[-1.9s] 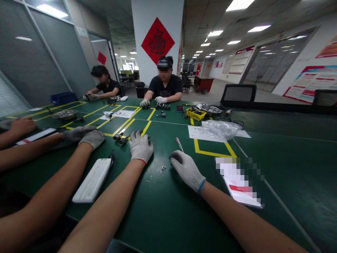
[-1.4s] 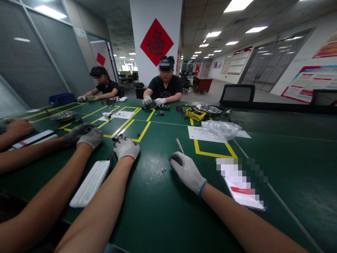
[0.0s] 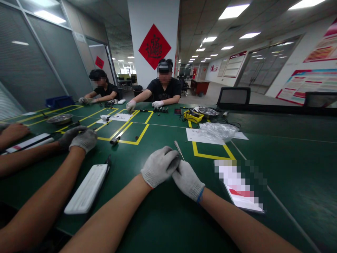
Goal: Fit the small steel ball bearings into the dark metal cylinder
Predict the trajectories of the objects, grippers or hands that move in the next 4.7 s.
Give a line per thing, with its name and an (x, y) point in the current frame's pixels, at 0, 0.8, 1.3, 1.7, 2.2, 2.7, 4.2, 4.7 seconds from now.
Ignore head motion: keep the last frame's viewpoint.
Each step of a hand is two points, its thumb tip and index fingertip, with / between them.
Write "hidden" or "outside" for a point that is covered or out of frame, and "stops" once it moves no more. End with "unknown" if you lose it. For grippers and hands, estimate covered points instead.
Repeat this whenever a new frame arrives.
left hand: (177, 159)/(178, 156) (168, 156)/(169, 149) (168, 176)/(170, 174) (166, 176)/(168, 175) (157, 166)/(166, 166) (158, 173)/(164, 171) (165, 174)/(166, 169) (166, 173)/(167, 171)
right hand: (168, 166)/(167, 168) (172, 159)/(174, 155) (172, 159)/(175, 161) (172, 159)/(174, 161) (171, 160)/(173, 162) stops

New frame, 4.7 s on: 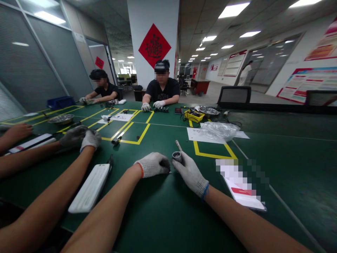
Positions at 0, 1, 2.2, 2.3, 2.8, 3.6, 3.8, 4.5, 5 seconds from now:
small steel ball bearings: (170, 172) (169, 172) hidden hidden hidden (170, 150) hidden hidden hidden
left hand: (167, 173)/(169, 171) (166, 173)/(168, 171) (166, 162)/(170, 160) (167, 161)/(170, 160) (167, 163)/(168, 163) (170, 153)/(171, 148) (174, 159)/(176, 156) (177, 158)/(179, 158) (174, 157)/(176, 154)

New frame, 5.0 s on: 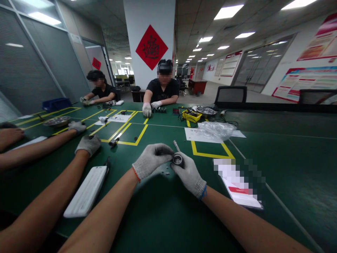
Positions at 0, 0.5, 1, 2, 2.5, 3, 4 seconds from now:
left hand: (172, 158)/(174, 155) (173, 158)/(174, 157) (175, 161)/(176, 161) (175, 164)/(172, 161) (167, 156)/(170, 158) (168, 167)/(168, 166) (171, 154)/(172, 153)

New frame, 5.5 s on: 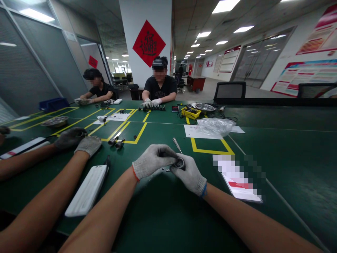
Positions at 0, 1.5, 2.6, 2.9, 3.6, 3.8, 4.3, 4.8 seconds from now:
left hand: (177, 161)/(177, 159) (177, 168)/(179, 168) (166, 164)/(166, 162) (164, 170)/(165, 167) (164, 158)/(168, 157) (167, 153)/(170, 152) (180, 163)/(180, 162) (178, 166)/(178, 167)
right hand: (170, 168)/(172, 168) (169, 169)/(172, 170) (173, 166)/(173, 163) (174, 165)/(176, 163) (170, 161)/(175, 163) (170, 160)/(175, 161) (168, 164)/(171, 162) (166, 167)/(170, 166)

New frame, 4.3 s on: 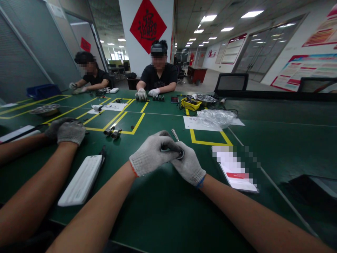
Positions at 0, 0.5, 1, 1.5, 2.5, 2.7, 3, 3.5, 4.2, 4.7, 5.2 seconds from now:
dark metal cylinder: (180, 153) (178, 155) (177, 156) (177, 153) (187, 146) (182, 148) (177, 147) (152, 143) (154, 141) (154, 141) (154, 137)
left hand: (178, 154)/(178, 153) (176, 157)/(176, 158) (176, 156)/(176, 158) (177, 154)/(171, 143) (178, 155)/(180, 149) (178, 157)/(183, 146) (174, 156)/(182, 145) (151, 144)/(153, 136) (152, 143)/(153, 138) (153, 144)/(151, 138) (160, 148)/(156, 141)
right hand: (166, 155)/(169, 153) (164, 158)/(168, 157) (165, 157)/(169, 158) (169, 155)/(170, 155) (176, 142)/(178, 141) (172, 146)/(173, 140) (170, 148)/(171, 137) (167, 149)/(168, 138) (168, 148)/(168, 140) (168, 148)/(167, 140) (169, 148)/(166, 142)

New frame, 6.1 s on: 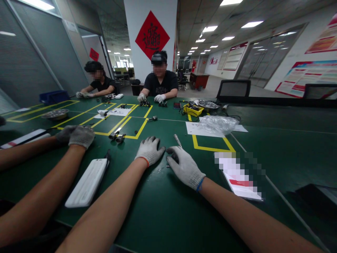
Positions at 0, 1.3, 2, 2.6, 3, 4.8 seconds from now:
left hand: (164, 147)/(159, 140) (164, 147)/(159, 141) (164, 147)/(160, 141) (161, 145)/(158, 140) (133, 117)/(127, 115) unknown
right hand: (168, 156)/(166, 152) (166, 160)/(165, 160) (166, 160)/(165, 159) (166, 160)/(165, 159) (167, 162)/(165, 161) (168, 155)/(167, 163)

